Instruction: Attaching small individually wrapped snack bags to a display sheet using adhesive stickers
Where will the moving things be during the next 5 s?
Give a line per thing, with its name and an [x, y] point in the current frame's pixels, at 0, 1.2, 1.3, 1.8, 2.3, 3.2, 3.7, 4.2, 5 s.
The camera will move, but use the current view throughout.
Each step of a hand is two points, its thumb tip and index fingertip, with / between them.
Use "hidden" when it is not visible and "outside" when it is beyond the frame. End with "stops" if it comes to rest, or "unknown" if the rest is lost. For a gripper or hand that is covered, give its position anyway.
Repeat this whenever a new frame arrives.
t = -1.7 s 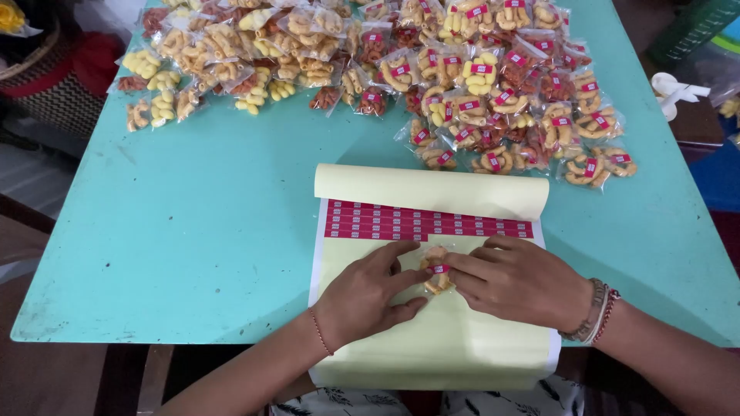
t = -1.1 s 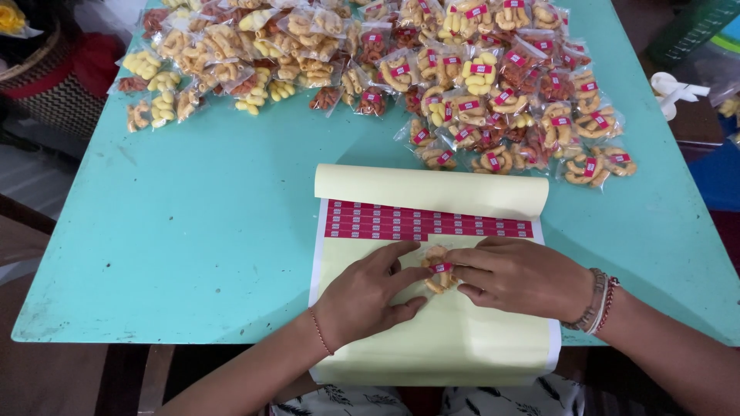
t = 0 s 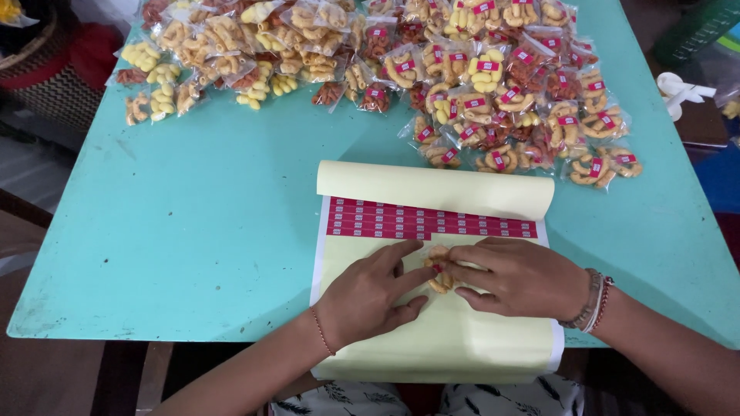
clear bag of curled orange snacks: [441, 270] [441, 267] [440, 267] [441, 270] [495, 157] [514, 27] [523, 32] stops
clear bag of curled orange snacks: [187, 96] [187, 96] [187, 96] [187, 96] [187, 96] [177, 92] [326, 174] [420, 263] [438, 280]
left hand: [425, 295]/[433, 271] [422, 293]/[435, 262] [423, 292]/[434, 262] [398, 266]/[413, 232] [307, 186]/[319, 161] [167, 105]/[167, 92] [300, 193]/[316, 184] [392, 266]/[412, 262] [426, 300]/[421, 298]
right hand: [461, 286]/[445, 271] [462, 288]/[454, 266] [461, 289]/[451, 264] [448, 294]/[456, 271] [491, 178]/[490, 142] [502, 56]/outside [481, 163]/[484, 124] [462, 272]/[449, 243] [451, 264]/[446, 256]

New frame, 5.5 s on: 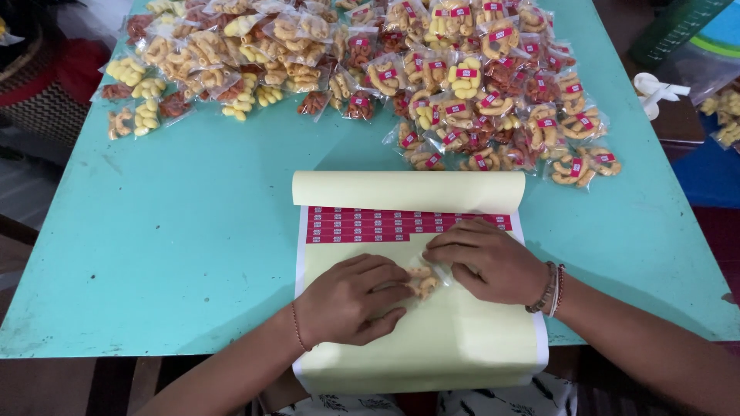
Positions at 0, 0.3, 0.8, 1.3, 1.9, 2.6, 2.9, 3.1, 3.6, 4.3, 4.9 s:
left hand: [403, 307]/[408, 292] [402, 317]/[421, 293] [391, 252]/[395, 241] [405, 238]/[391, 234] [401, 239]/[388, 243] [397, 237]/[390, 241] [402, 245]/[396, 240] [398, 238]/[396, 238] [403, 245]/[396, 245] [401, 246]/[392, 238] [400, 240]/[390, 233]
right hand: [450, 257]/[424, 257] [432, 291]/[425, 258] [435, 290]/[420, 258] stops

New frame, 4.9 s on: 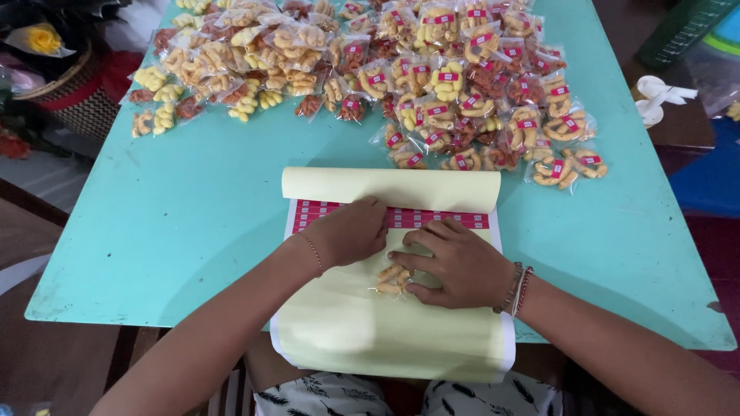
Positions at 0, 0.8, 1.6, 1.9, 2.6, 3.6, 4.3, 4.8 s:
clear bag of curled orange snacks: [393, 278] [394, 278] [390, 277] [389, 278] hidden [391, 267] [396, 259] [396, 260]
small red sticker: hidden hidden [371, 222] [380, 231] [404, 253] [403, 270] [397, 265] [397, 267]
left hand: [381, 234]/[374, 229] [385, 236]/[380, 234] [363, 223]/[365, 225] [395, 243]/[388, 246] [403, 266]/[402, 264] [394, 290]/[388, 248] [394, 279]/[393, 254] [395, 279]/[392, 255]
right hand: [409, 287]/[395, 261] [409, 286]/[396, 260] [411, 280]/[403, 253] [418, 258]/[418, 234] [417, 258]/[418, 267] [407, 265]/[412, 268] [405, 263]/[405, 258] [407, 266]/[407, 261]

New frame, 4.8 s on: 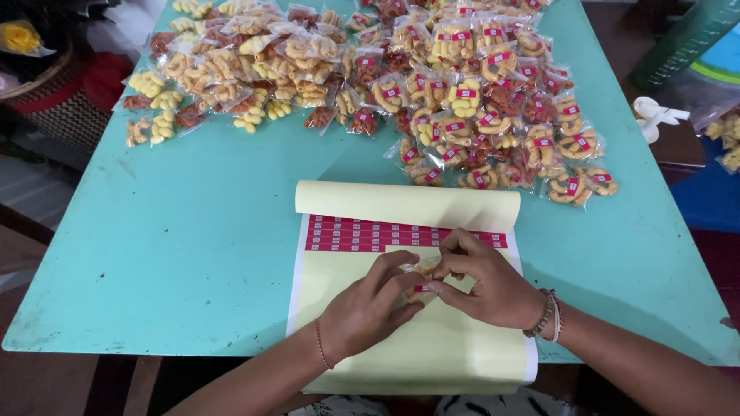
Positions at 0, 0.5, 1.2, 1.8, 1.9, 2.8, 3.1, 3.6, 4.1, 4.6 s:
clear bag of curled orange snacks: [422, 281] [421, 280] [421, 279] [421, 282] [421, 282] [422, 277] [423, 276] [421, 282] [424, 282] [446, 248]
left hand: [419, 300]/[420, 276] [419, 301]/[418, 280] [419, 302]/[414, 292] [419, 302]/[419, 288] [420, 302]/[416, 289] [417, 300]/[414, 294] [416, 301]/[417, 290] [417, 302]/[416, 296] [420, 309]/[414, 293] [410, 318]/[399, 283]
right hand: [432, 287]/[431, 282] [431, 286]/[432, 282] [431, 286]/[433, 285] [431, 288]/[435, 285] [431, 287]/[435, 284] [429, 289]/[435, 283] [429, 290]/[431, 281] [429, 298]/[430, 263] [433, 289]/[424, 277] [456, 251]/[440, 237]

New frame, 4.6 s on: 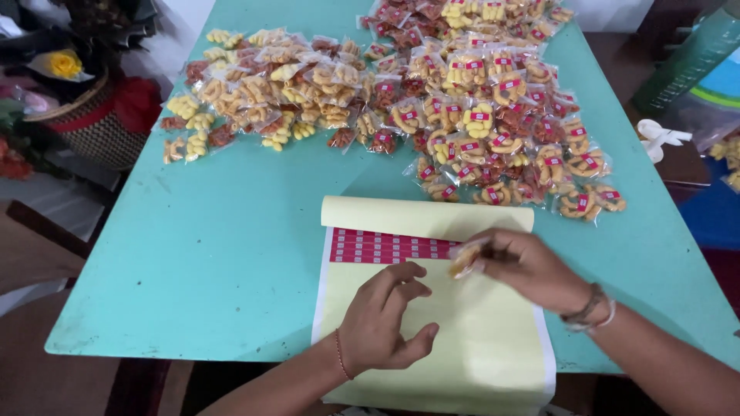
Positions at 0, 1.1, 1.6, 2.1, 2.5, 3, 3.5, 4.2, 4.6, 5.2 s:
clear bag of curled orange snacks: [250, 117] [250, 117] [250, 117] [245, 120] [221, 138] [433, 291] [442, 311] stops
yellow backing sheet with red stickers: [430, 302] [436, 297] [433, 296] [442, 281] [439, 279] [441, 290] stops
left hand: [435, 324]/[424, 290] [434, 337]/[446, 285] [245, 139]/[243, 120] [246, 140]/[249, 127] [227, 126]/[229, 124] [407, 276]/[416, 268] [418, 290]/[416, 271] [418, 302]/[410, 277] stops
right hand: [474, 263]/[459, 249] [510, 53]/[517, 39] [445, 335]/[438, 297] [454, 305]/[438, 263] [450, 298]/[436, 258] [459, 285]/[445, 257] [460, 267]/[446, 250] [423, 228]/[430, 229] [423, 229]/[426, 230] [423, 229]/[416, 225]

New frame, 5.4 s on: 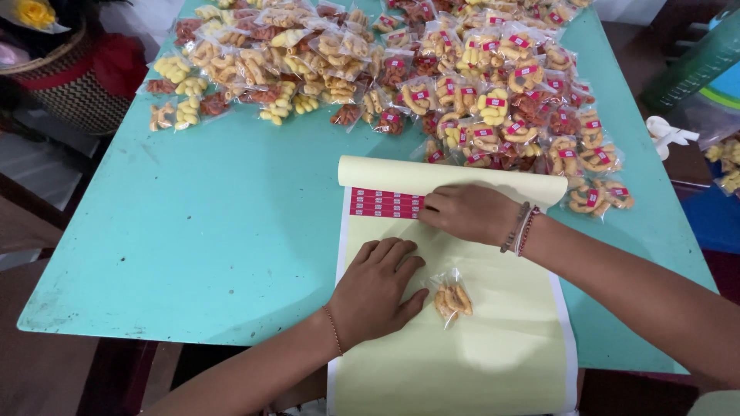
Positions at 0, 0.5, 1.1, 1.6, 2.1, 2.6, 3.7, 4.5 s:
small red sticker: [414, 216] [412, 216] [420, 210] [472, 278] [465, 295] [469, 294] [474, 290] [479, 288]
left hand: [427, 290]/[419, 265] [427, 291]/[419, 266] [428, 292]/[420, 267] [419, 285]/[420, 265] [443, 306]/[428, 255] [442, 330]/[446, 271] [440, 315]/[451, 283] [442, 315]/[453, 288]
right hand: [439, 214]/[430, 214] [436, 209]/[433, 216] [445, 213]/[448, 219] [482, 277]/[485, 286] [467, 299]/[482, 309] [468, 304]/[473, 303] [472, 297]/[466, 291] [472, 294]/[466, 291]

